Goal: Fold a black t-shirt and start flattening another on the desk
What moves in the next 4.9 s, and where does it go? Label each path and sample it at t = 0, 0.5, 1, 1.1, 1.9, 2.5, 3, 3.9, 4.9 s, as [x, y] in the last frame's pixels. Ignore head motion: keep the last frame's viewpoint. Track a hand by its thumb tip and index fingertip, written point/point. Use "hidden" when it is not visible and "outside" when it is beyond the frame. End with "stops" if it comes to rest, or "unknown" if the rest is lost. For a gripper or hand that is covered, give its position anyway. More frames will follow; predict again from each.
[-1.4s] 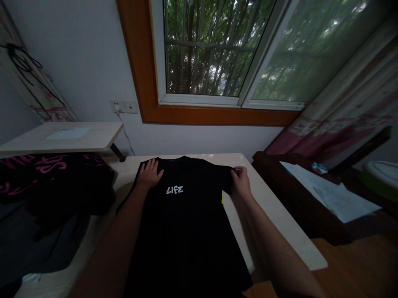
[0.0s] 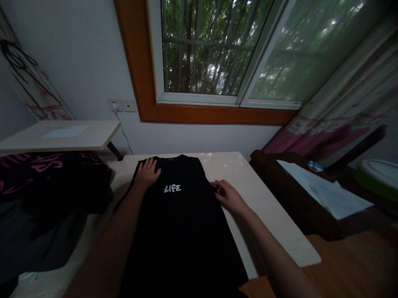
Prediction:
left hand: [160, 169]/[156, 161] [183, 178]/[182, 171] [187, 180]/[185, 165] [187, 180]/[185, 166] [181, 178]/[184, 173] [171, 174]/[174, 167] [156, 179]/[152, 170] [154, 174]/[149, 165] unknown
right hand: [217, 194]/[211, 185] [216, 192]/[212, 191] [214, 194]/[211, 190] [213, 196]/[209, 189] [211, 196]/[207, 191] [211, 195]/[209, 194] [195, 184]/[194, 172] [187, 169]/[193, 161] [189, 170]/[192, 162]

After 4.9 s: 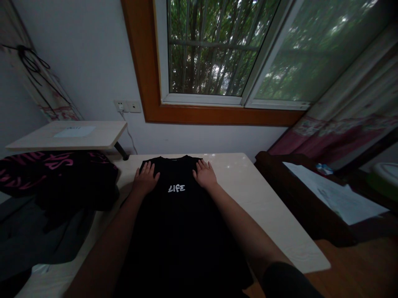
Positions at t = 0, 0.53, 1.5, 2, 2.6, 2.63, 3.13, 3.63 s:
black t-shirt with white lettering: [182, 214] [182, 214] [182, 214] [182, 214] [182, 214] [182, 214] [184, 214] [200, 210]
right hand: [193, 170]/[196, 163] [182, 186]/[187, 174] [207, 199]/[201, 193] [219, 200]/[218, 189] [221, 207]/[220, 194] [221, 207]/[221, 194] [226, 202]/[226, 193] [232, 183]/[231, 176]

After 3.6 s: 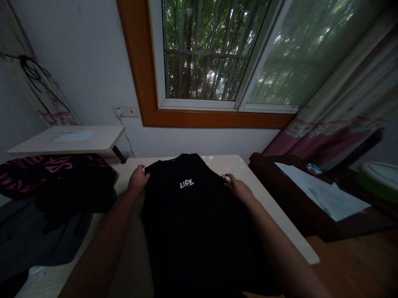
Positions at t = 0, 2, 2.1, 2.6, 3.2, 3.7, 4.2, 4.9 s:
black t-shirt with white lettering: [197, 211] [192, 215] [191, 215] [192, 217] [186, 213] stops
right hand: [226, 184]/[225, 177] [217, 178]/[216, 172] [223, 182]/[222, 176] [239, 194]/[241, 191] [230, 179]/[229, 178] [240, 175]/[238, 175] [230, 180]/[231, 175] [236, 167]/[236, 164]

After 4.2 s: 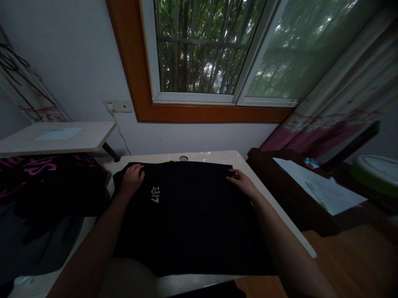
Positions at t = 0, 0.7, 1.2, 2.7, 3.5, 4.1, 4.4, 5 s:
left hand: [143, 171]/[144, 167] [140, 170]/[141, 165] [138, 163]/[139, 161] [137, 161]/[137, 162] [143, 175]/[143, 168] [140, 185]/[140, 175] stops
right hand: [228, 177]/[229, 172] [235, 163]/[234, 161] [229, 166]/[229, 164] [224, 155]/[224, 153] [227, 176]/[230, 174] [234, 180]/[236, 175] [235, 186]/[235, 175] [245, 209]/[237, 190]

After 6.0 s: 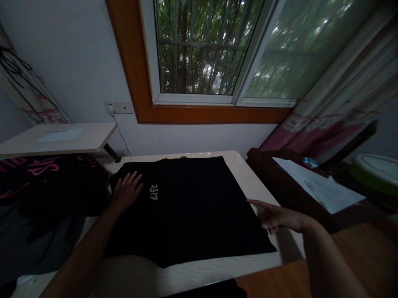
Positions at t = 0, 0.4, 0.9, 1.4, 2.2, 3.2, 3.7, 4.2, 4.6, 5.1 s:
right hand: [265, 227]/[248, 201] [241, 194]/[239, 188] [173, 196]/[174, 181] [219, 180]/[221, 171] [229, 169]/[228, 168] [227, 168]/[228, 164] [230, 165]/[230, 161] [229, 168]/[233, 163] [240, 184]/[239, 179] [243, 191]/[240, 187]

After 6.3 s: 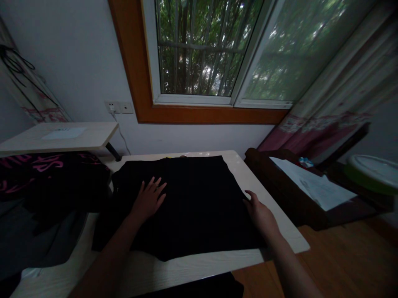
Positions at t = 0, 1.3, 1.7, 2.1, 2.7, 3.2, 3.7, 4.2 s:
left hand: [164, 195]/[166, 184] [163, 197]/[166, 184] [163, 196]/[165, 183] [154, 196]/[154, 182] [148, 205]/[151, 191] [149, 198]/[149, 185] [140, 175]/[138, 168] [141, 175]/[137, 167]

